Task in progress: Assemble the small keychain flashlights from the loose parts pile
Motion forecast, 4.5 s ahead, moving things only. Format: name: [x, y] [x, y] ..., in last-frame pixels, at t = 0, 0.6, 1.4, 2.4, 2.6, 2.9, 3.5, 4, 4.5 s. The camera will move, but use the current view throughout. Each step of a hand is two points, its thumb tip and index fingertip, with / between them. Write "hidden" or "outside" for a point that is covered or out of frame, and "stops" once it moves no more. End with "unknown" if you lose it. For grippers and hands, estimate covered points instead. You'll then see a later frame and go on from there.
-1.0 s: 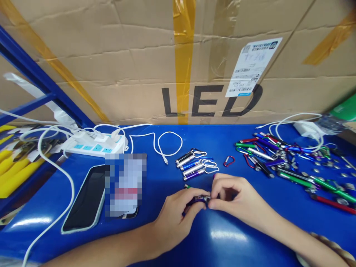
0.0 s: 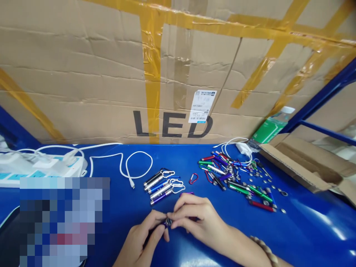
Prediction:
purple mini flashlight: [164, 223] [160, 223] [157, 234] [157, 231] [158, 227] [158, 226] [155, 231] [158, 235] [159, 238]
left hand: [164, 222]/[169, 229] [164, 223]/[168, 226] [165, 229]/[175, 227] [166, 226]/[174, 220] [165, 226]/[172, 216] [165, 226]/[171, 215] [167, 230]/[174, 221] [169, 234]/[175, 226] [169, 235]/[179, 228]
right hand: [171, 222]/[168, 226] [171, 220]/[163, 217] [171, 227]/[170, 233] [167, 227]/[174, 228] [167, 226]/[176, 227] [168, 226]/[172, 222] [171, 228]/[172, 226] [166, 235]/[176, 232] [167, 234]/[179, 230]

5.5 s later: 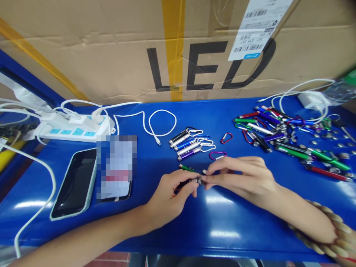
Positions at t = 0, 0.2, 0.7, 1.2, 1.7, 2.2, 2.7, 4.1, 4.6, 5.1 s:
purple mini flashlight: [189, 184] [190, 187] [189, 187] [188, 185] [189, 183] [185, 178] [180, 173] [179, 177] [175, 175] [178, 177]
purple carabiner clip: [217, 156] [217, 156] [217, 156] [217, 156] [217, 156] [217, 156] [216, 156] [199, 178] stops
left hand: [197, 180]/[205, 188] [199, 185]/[207, 186] [198, 186]/[199, 192] [195, 183]/[200, 188] [196, 183]/[203, 173] [192, 177]/[199, 168] [193, 173]/[193, 162] [193, 174]/[182, 184] [190, 170]/[180, 180] [190, 172]/[181, 188]
right hand: [215, 178]/[208, 184] [215, 181]/[209, 188] [200, 186]/[204, 187] [199, 184]/[204, 184] [201, 182]/[205, 182] [210, 161]/[210, 158] [220, 158]/[220, 154] [203, 182]/[199, 181] [197, 185]/[188, 165] [198, 188]/[188, 171]

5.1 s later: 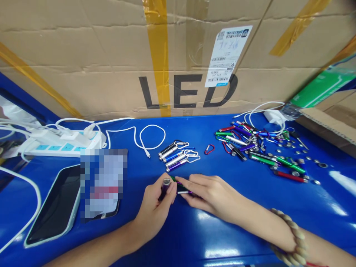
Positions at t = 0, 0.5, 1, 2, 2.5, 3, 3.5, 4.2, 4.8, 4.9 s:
purple mini flashlight: [165, 188] [167, 191] [173, 182] [169, 187] [172, 190] [178, 170] stops
green mini flashlight: [175, 179] [175, 179] [175, 179] [175, 179] [177, 182] [179, 184] [178, 183] [175, 187] [171, 186] [171, 186]
purple carabiner clip: [184, 188] [183, 189] [187, 173] [184, 178] [193, 182] hidden hidden hidden [195, 163] [195, 163]
left hand: [175, 182]/[168, 197] [178, 185]/[170, 200] [173, 179]/[179, 188] [178, 182]/[180, 180] [181, 186]/[177, 175] [180, 187]/[184, 185] [177, 184]/[185, 184] [178, 187]/[181, 182] [178, 187]/[181, 179] [178, 186]/[180, 179]
right hand: [183, 197]/[174, 181] [183, 193]/[178, 187] [194, 177]/[185, 166] [186, 188]/[176, 165] [186, 186]/[178, 183] [193, 167]/[187, 164] [190, 180]/[187, 176] [191, 175]/[191, 175] [190, 191]/[183, 184] [190, 190]/[183, 183]

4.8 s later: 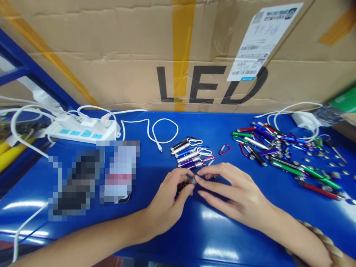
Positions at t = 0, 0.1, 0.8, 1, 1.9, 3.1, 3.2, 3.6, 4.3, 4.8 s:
green mini flashlight: [185, 182] [184, 182] [183, 181] [184, 181] [180, 175] [188, 184] [189, 186] [190, 187] [189, 187] [187, 182]
small flashlight end cap: hidden hidden [208, 179] [202, 183] [201, 185] [200, 182] [201, 184] [203, 186] [200, 187] [197, 181]
left hand: [190, 184]/[193, 177] [190, 183]/[193, 176] [189, 181]/[191, 174] [190, 182]/[192, 174] [186, 176]/[190, 165] [194, 183]/[200, 183] [194, 185]/[200, 184] [195, 187]/[202, 189] [194, 187]/[202, 186] [191, 183]/[201, 181]
right hand: [203, 191]/[197, 183] [204, 190]/[197, 181] [202, 187]/[205, 178] [200, 188]/[200, 184] [201, 190]/[198, 186] [200, 185]/[203, 185] [200, 186]/[202, 185] [200, 192]/[203, 187] [196, 191]/[202, 192] [195, 184]/[201, 182]

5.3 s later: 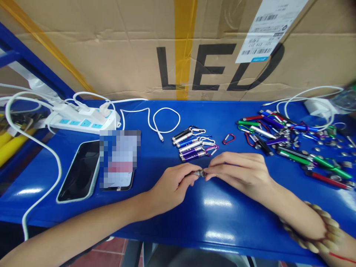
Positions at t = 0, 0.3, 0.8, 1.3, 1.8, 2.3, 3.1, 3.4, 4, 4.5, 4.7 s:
left hand: [195, 174]/[204, 176] [196, 176]/[200, 181] [196, 175]/[198, 181] [197, 175]/[206, 169] [196, 169]/[204, 170] [195, 175]/[202, 178] [198, 178]/[202, 181] [197, 174]/[207, 170] [193, 175]/[204, 177] [197, 179]/[202, 183] [197, 178]/[204, 180]
right hand: [212, 171]/[207, 175] [204, 176]/[205, 179] [200, 176]/[210, 182] [200, 173]/[213, 181] [208, 173]/[204, 167] [215, 172]/[208, 176] [201, 181]/[212, 185] [200, 173]/[213, 178] [206, 176]/[207, 178] [200, 177]/[205, 179] [199, 178]/[205, 181]

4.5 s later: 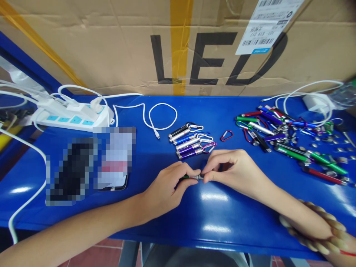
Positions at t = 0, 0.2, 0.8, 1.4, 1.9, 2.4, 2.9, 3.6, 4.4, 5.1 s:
green mini flashlight: [190, 177] [190, 177] [190, 175] [187, 170] [190, 176] [189, 178] [190, 175] [186, 169] [191, 180] [192, 177]
small flashlight end cap: [201, 177] [201, 177] [202, 175] [200, 168] [203, 177] [200, 178] [200, 174] [198, 168] [202, 179] [202, 177]
left hand: [194, 177]/[199, 182] [194, 177]/[201, 178] [195, 175]/[205, 173] [193, 170]/[200, 167] [195, 176]/[202, 179] [195, 177]/[195, 183] [196, 175]/[204, 171] [191, 170]/[199, 166] [195, 181]/[197, 185] [195, 177]/[206, 172]
right hand: [197, 176]/[202, 178] [196, 177]/[202, 179] [197, 176]/[203, 176] [203, 171]/[203, 166] [208, 176]/[205, 180] [197, 178]/[202, 179] [196, 175]/[213, 182] [205, 171]/[199, 168] [200, 175]/[204, 180] [198, 176]/[206, 180]

